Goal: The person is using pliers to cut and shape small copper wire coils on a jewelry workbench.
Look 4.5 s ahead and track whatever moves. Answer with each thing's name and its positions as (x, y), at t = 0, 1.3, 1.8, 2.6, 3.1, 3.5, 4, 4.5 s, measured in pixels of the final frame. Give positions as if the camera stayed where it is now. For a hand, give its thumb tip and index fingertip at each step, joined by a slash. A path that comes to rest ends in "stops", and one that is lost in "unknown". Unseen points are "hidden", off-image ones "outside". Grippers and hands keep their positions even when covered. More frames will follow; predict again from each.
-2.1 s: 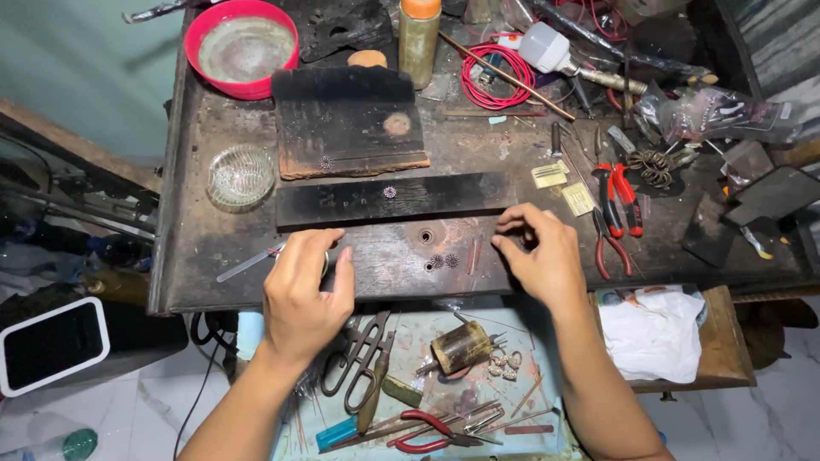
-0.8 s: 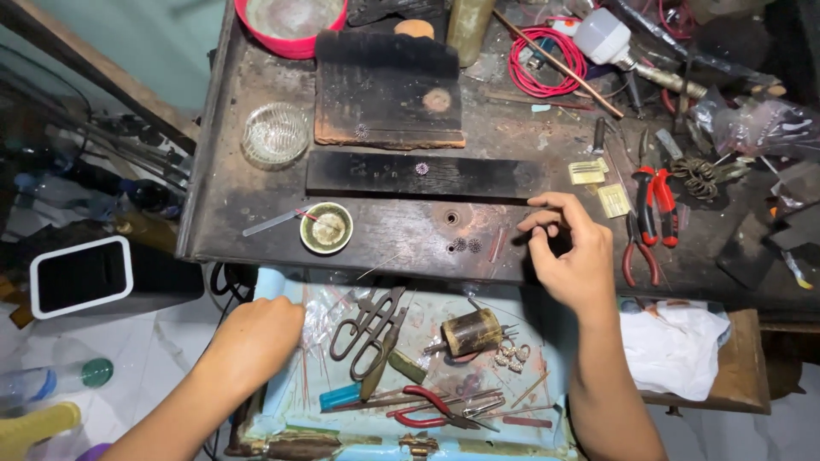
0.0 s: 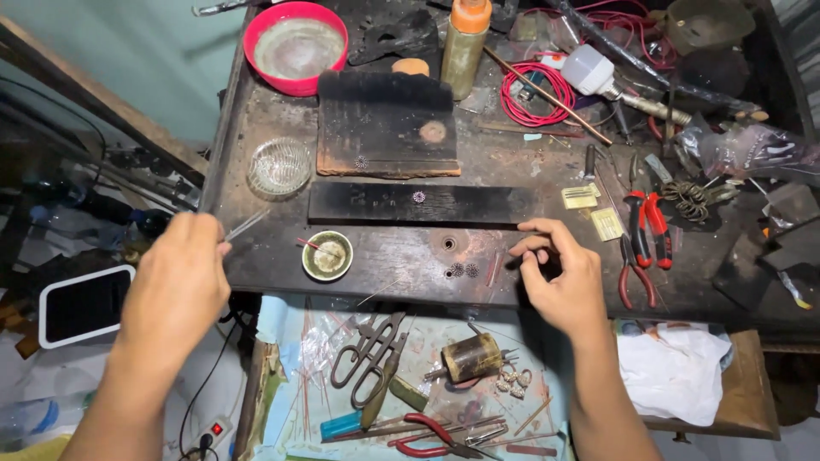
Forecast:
small copper wire coil ornament: (419, 196) (424, 195) (454, 229) (478, 248) (474, 246) (474, 249) (473, 248) (479, 257)
steel tweezers: (236, 232) (399, 210) (413, 237) (428, 270) (438, 319) (439, 322) (436, 321) (443, 324)
left hand: (224, 247)/(214, 242) (397, 214)/(398, 212) (407, 240)/(411, 239) (425, 275)/(429, 281) (450, 303)/(450, 302) (453, 306)/(454, 309) (443, 302)/(452, 310) (449, 310)/(457, 322)
right hand: (531, 257)/(521, 232) (522, 255)/(511, 235) (526, 249)/(516, 239) (530, 251)/(529, 245) (541, 270)/(542, 256) (538, 276)/(539, 262) (536, 282)/(537, 263) (535, 287)/(536, 264)

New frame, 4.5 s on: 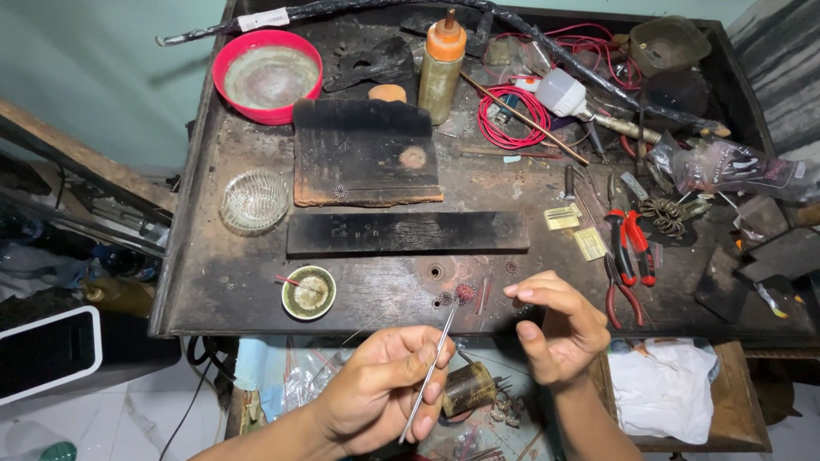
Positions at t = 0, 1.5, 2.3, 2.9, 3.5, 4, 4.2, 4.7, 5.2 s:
small copper wire coil ornament: (464, 293) (475, 314) (482, 329) (470, 334) (468, 341) (472, 321) (475, 322) (481, 349) (467, 354)
steel tweezers: (430, 368) (450, 349) (444, 343) (428, 328) (427, 325) (432, 330) (434, 332) (434, 338) (418, 336)
left hand: (436, 352)/(444, 364) (449, 363)/(449, 364) (446, 347)/(442, 342) (394, 351)/(418, 320) (400, 338)/(418, 317) (420, 330)/(423, 328) (425, 334)/(426, 332) (400, 365)/(426, 334) (410, 326)/(390, 348)
right hand: (523, 323)/(522, 297) (521, 322)/(519, 297) (525, 324)/(521, 296) (524, 327)/(518, 299) (518, 347)/(509, 307) (520, 359)/(506, 310) (519, 358)/(505, 309) (518, 356)/(505, 308) (501, 386)/(486, 326)

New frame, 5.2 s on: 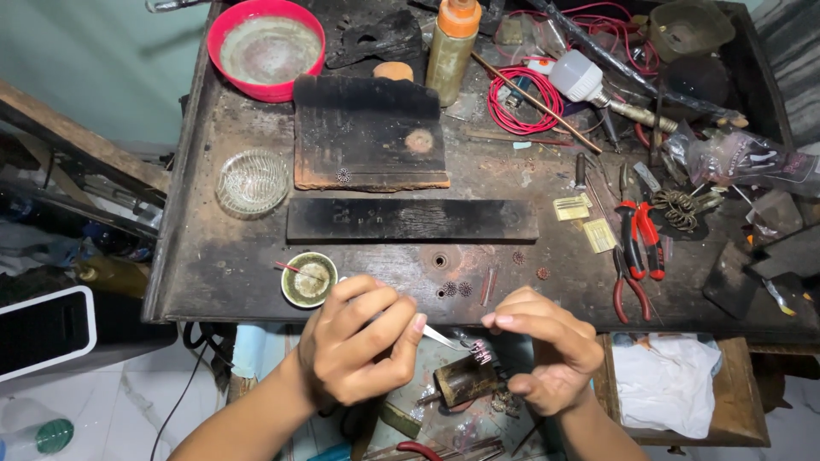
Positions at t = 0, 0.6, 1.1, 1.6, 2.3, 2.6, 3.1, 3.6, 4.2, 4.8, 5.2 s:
small copper wire coil ornament: (480, 352) (489, 359) (478, 314) (483, 324) (483, 343) (482, 409) (498, 442) (513, 399) (498, 359) (477, 276) (481, 268)
steel tweezers: (429, 332) (439, 335) (432, 310) (436, 321) hidden hidden hidden hidden hidden hidden hidden
dark iron shears with loop handles: hidden hidden hidden hidden (380, 402) (380, 402) (372, 390) (358, 409) (429, 317) (438, 326) (444, 340)
left hand: (420, 321)/(399, 343) (431, 328)/(422, 334) (396, 321)/(420, 308) (397, 322)/(426, 318) (381, 367)/(378, 357) outside (360, 409)/(331, 396) (329, 420)/(319, 411) (415, 335)/(414, 322) (417, 359)/(416, 342) (406, 369)/(409, 350)
right hand: (514, 385)/(497, 321) (490, 383)/(484, 337) (473, 326)/(477, 300) (475, 346)/(508, 287) (474, 357)/(481, 333) (471, 428)/(484, 400) (492, 453)/(499, 426) (511, 413)/(511, 387) (491, 372)/(496, 348) (474, 286)/(477, 269) (482, 283)/(491, 266)

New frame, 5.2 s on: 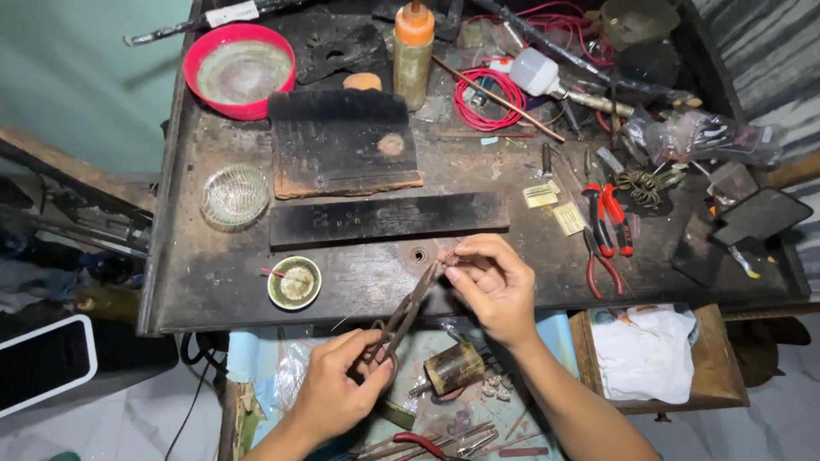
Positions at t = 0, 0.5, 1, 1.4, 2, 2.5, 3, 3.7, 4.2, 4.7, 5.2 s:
small copper wire coil ornament: (450, 259) (451, 257) (448, 261) (450, 261) (456, 271) hidden hidden (447, 248) (457, 241) (455, 246) (455, 248)
dark iron shears with loop handles: (402, 320) (398, 326) (392, 325) (392, 323) (390, 335) (384, 325) (389, 327) (391, 318) (400, 310) stops
left hand: (389, 362)/(390, 344) (385, 359)/(381, 340) (384, 358)/(379, 336) (383, 359)/(379, 349) (384, 367)/(386, 350) (379, 366)/(379, 351) (381, 366)/(380, 354) (385, 354)/(386, 352) (394, 343)/(379, 351) stops
right hand: (451, 272)/(458, 256) (455, 271)/(460, 255) (451, 274)/(456, 259) (449, 272)/(456, 259) (456, 283)/(463, 262) (539, 460)/outside unknown

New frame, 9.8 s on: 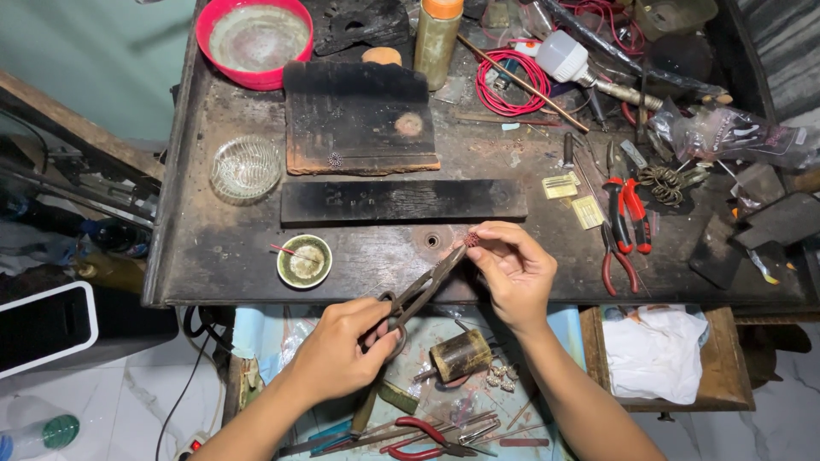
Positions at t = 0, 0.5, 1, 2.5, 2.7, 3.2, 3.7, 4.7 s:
left hand: (396, 332)/(384, 339) (392, 328)/(386, 340) (396, 334)/(395, 331) (397, 334)/(397, 327) (398, 335)/(394, 335) (396, 334)/(389, 337) (396, 334)/(389, 337) (397, 334)/(396, 324)

